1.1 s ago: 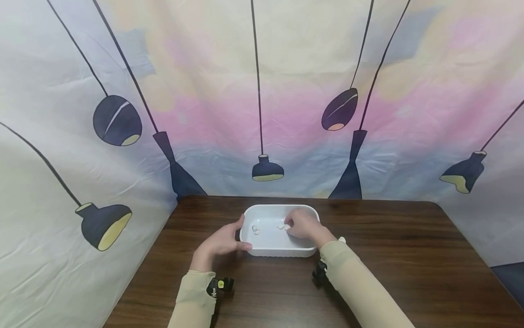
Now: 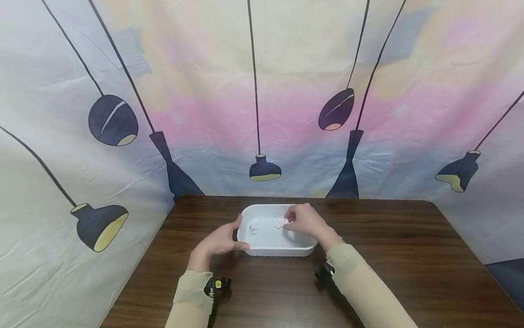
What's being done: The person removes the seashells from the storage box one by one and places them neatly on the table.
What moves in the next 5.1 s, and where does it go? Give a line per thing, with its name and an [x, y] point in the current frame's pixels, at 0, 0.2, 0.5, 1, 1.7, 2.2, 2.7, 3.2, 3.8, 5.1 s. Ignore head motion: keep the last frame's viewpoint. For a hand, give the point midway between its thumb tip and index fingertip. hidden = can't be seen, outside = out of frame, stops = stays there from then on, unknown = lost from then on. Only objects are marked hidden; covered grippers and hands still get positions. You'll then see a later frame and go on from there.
white seashell: [285, 221] [286, 222] [289, 223] [290, 223] [298, 223] [311, 217] [324, 225] [344, 235] [348, 239] [347, 241]
right hand: [278, 225] [279, 225] [281, 226] [283, 226] [290, 226] [303, 220] [317, 228] [337, 236] [341, 243] [342, 243]

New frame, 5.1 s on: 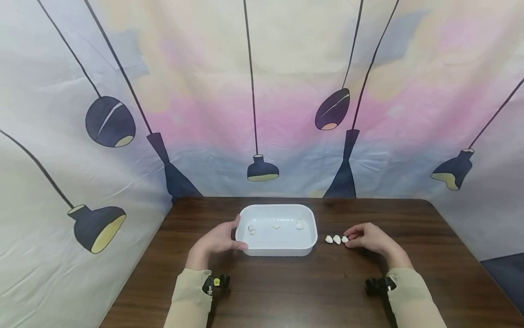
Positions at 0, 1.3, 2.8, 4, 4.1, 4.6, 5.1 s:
right hand: [340, 242] [340, 242] [335, 231] [282, 225] [281, 224] [279, 218] [276, 222]

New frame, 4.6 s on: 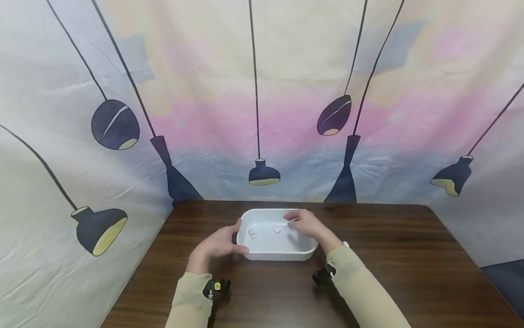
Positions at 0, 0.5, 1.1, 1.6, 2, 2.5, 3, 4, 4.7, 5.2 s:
white seashell: hidden hidden [285, 234] [285, 235] [286, 235] [285, 234] [285, 234] [285, 233] [290, 223] [322, 221]
right hand: [281, 221] [278, 226] [278, 226] [279, 230] [279, 231] [279, 237] [278, 237] [279, 236] [282, 225] [316, 222]

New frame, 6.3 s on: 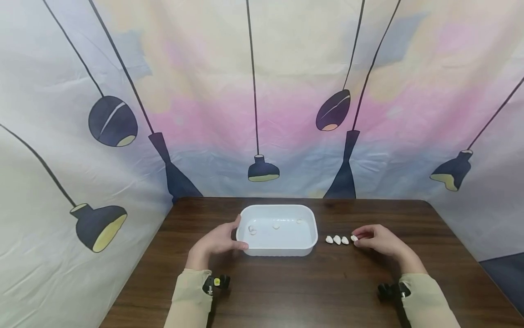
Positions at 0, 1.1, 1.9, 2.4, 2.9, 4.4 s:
right hand: [348, 241] [346, 244] [345, 244] [347, 245] [347, 244] [273, 224]

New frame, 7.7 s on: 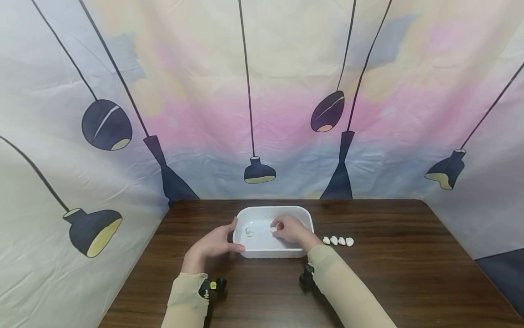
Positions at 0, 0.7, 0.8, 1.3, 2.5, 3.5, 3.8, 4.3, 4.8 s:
small white seashell: [273, 229] [275, 229] [275, 229] [275, 228] [294, 216] [315, 219] [323, 220] [335, 226] [343, 234]
right hand: [265, 232] [268, 233] [268, 233] [269, 232] [287, 218] [308, 221] [317, 222] [328, 227] [337, 237]

